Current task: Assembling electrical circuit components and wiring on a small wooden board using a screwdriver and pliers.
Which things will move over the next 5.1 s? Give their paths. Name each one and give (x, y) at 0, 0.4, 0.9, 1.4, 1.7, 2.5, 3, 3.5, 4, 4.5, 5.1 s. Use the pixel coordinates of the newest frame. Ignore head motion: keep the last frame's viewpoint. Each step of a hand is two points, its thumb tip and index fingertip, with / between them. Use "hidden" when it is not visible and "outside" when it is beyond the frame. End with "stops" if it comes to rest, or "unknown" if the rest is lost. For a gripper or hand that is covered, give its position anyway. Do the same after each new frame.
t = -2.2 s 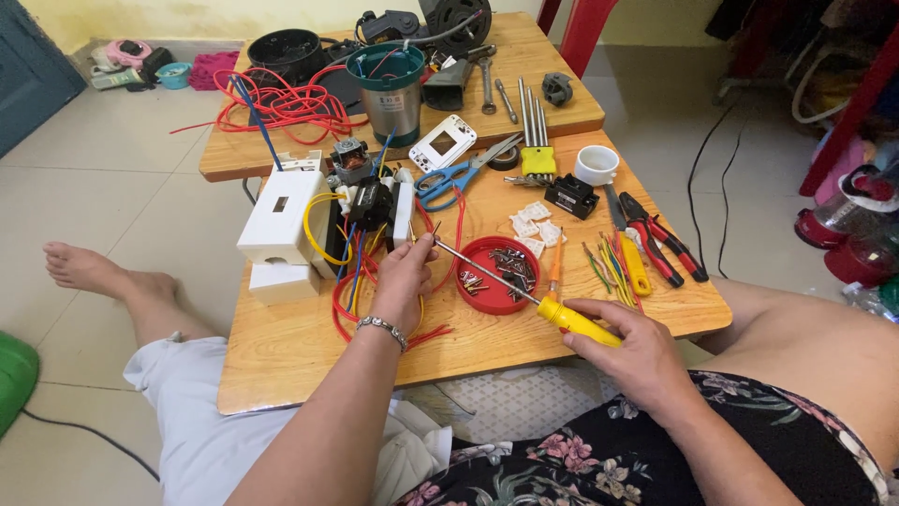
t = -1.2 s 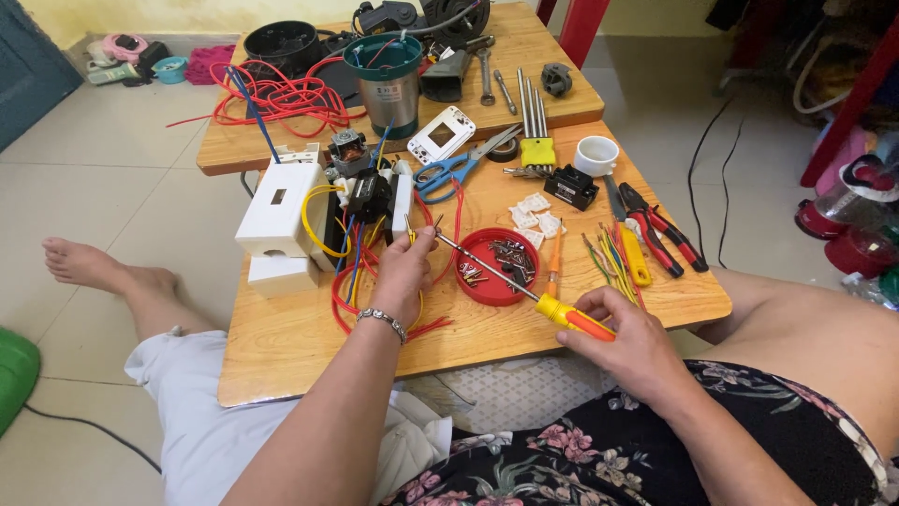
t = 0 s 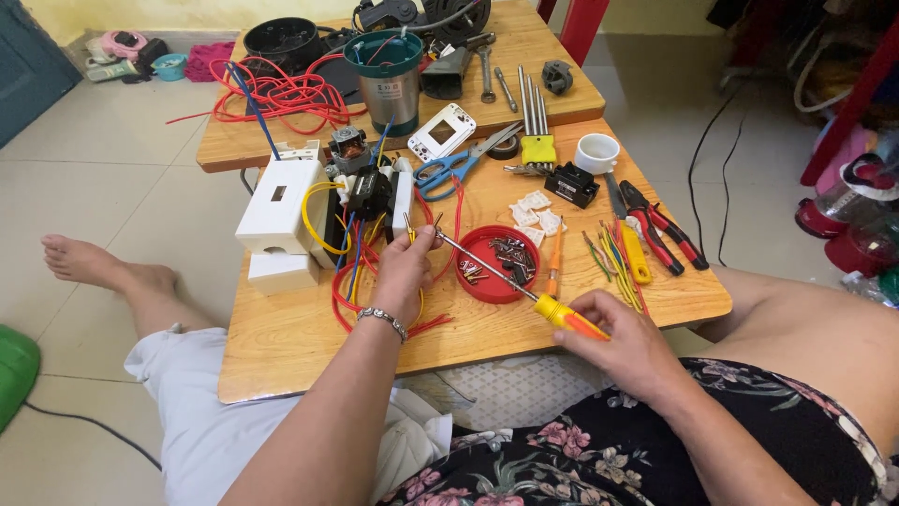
yellow-handled screwdriver: (538, 299) (536, 300) (538, 301) (540, 303) (555, 273) (557, 274) (542, 289) (540, 292) (539, 295) (539, 296) (550, 305)
yellow wire with metal terminal: (420, 247) (420, 247) (421, 248) (424, 248) (422, 243) (444, 251) (428, 240) (431, 248) (432, 251) (429, 250) (430, 258)
left hand: (430, 227)/(436, 231) (429, 227)/(435, 230) (432, 228)/(438, 233) (432, 231)/(441, 238) (429, 226)/(433, 230) (471, 258)/(463, 250) (435, 226)/(432, 220) (429, 218)/(432, 217) (434, 221)/(436, 217) (433, 221)/(436, 220) (441, 230)/(442, 228)
right hand: (558, 340)/(569, 316) (553, 347)/(568, 308) (562, 333)/(563, 304) (564, 333)/(566, 316) (577, 306)/(581, 287) (581, 303)/(584, 284) (567, 322)/(568, 298) (566, 326)/(567, 299) (564, 327)/(564, 304) (565, 328)/(564, 306) (585, 325)/(574, 318)

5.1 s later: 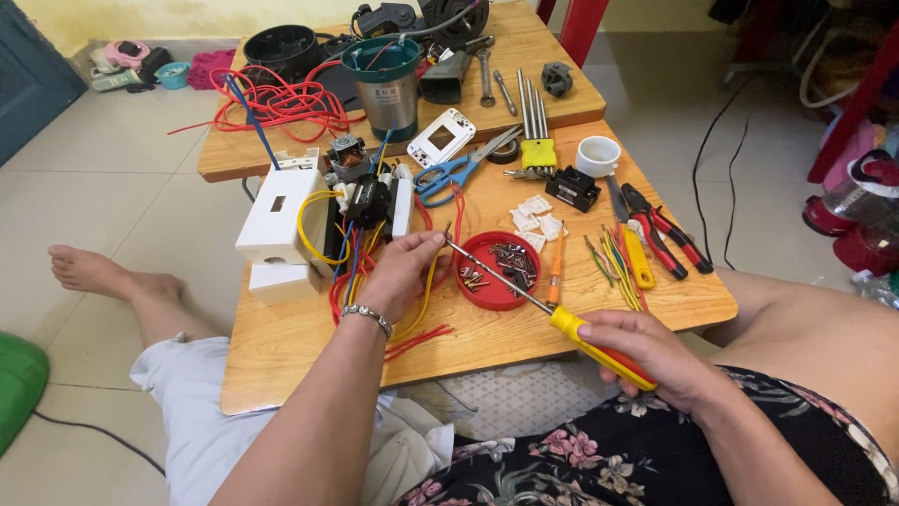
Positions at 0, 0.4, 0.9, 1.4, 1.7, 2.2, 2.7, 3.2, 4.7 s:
red two-strand wire: (457, 238) (460, 242) (474, 255) (477, 256) (477, 257) (477, 257) (476, 257) (476, 257) (484, 267)
right hand: (585, 332)/(575, 325) (578, 345)/(577, 321) (571, 342)/(578, 300) (579, 333)/(577, 314) (573, 340)/(576, 302) (573, 348)/(575, 306) (572, 345)/(568, 305) (577, 339)/(573, 299) (572, 333)/(579, 333)

